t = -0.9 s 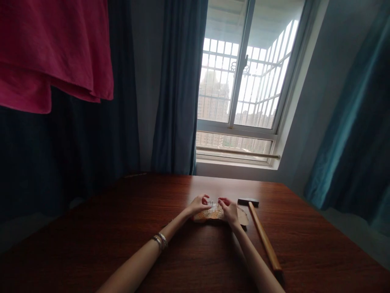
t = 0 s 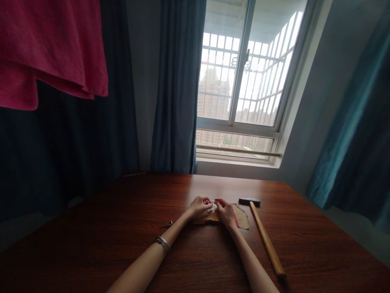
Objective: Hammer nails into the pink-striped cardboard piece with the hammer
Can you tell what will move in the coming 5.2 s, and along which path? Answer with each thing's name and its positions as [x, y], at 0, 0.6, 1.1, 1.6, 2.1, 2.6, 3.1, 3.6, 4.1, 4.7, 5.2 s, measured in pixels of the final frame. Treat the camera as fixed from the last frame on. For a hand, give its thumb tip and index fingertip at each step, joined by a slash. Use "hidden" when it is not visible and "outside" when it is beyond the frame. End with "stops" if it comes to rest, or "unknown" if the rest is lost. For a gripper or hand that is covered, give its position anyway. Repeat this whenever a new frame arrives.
wooden-handled hammer: [261, 230] [261, 230] [261, 230] [261, 230] [261, 230] [261, 231] [260, 223] [237, 219] stops
right hand: [217, 201]/[214, 200] [217, 203]/[214, 203] [216, 203]/[213, 204] [215, 204]/[213, 204] [248, 209]/[250, 204] [256, 226]/[263, 230] [255, 216]/[256, 220] [236, 213]/[231, 216] [235, 216]/[229, 216] [235, 216]/[230, 218] [235, 216]/[231, 220]

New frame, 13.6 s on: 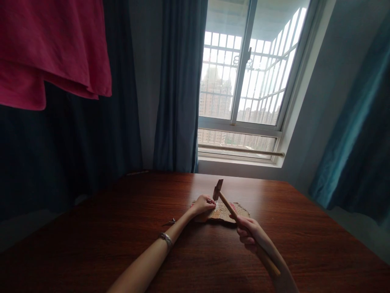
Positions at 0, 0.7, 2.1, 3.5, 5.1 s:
wooden-handled hammer: [238, 221] [238, 220] [261, 226] stops
right hand: [236, 216]/[230, 218] [236, 216]/[230, 217] [259, 225]/[256, 221] [260, 223]/[266, 216] [229, 212]/[227, 211]

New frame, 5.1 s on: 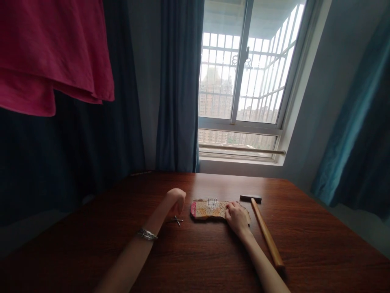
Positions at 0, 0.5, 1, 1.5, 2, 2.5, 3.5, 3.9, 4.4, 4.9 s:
small metal nail: [179, 221] [179, 220] [187, 204] [195, 190] [216, 205] [221, 207] [219, 203] stops
right hand: [229, 209]/[227, 208] [229, 210]/[227, 209] [230, 210]/[227, 209] [228, 209]/[224, 207] [222, 204]/[217, 204] [223, 204]/[221, 203] [221, 200]/[218, 201] [220, 203]/[216, 203] [220, 205]/[217, 206] [220, 204]/[217, 206]

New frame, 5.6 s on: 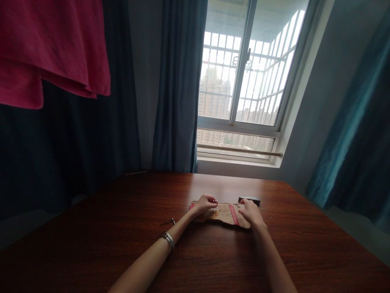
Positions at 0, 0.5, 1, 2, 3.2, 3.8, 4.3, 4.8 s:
wooden-handled hammer: [257, 220] [260, 228] [256, 211] [243, 218] [240, 219] [240, 221] stops
right hand: [239, 209]/[239, 204] [256, 218]/[257, 217] [245, 200]/[248, 202] [236, 209]/[236, 212] [233, 210]/[233, 214] stops

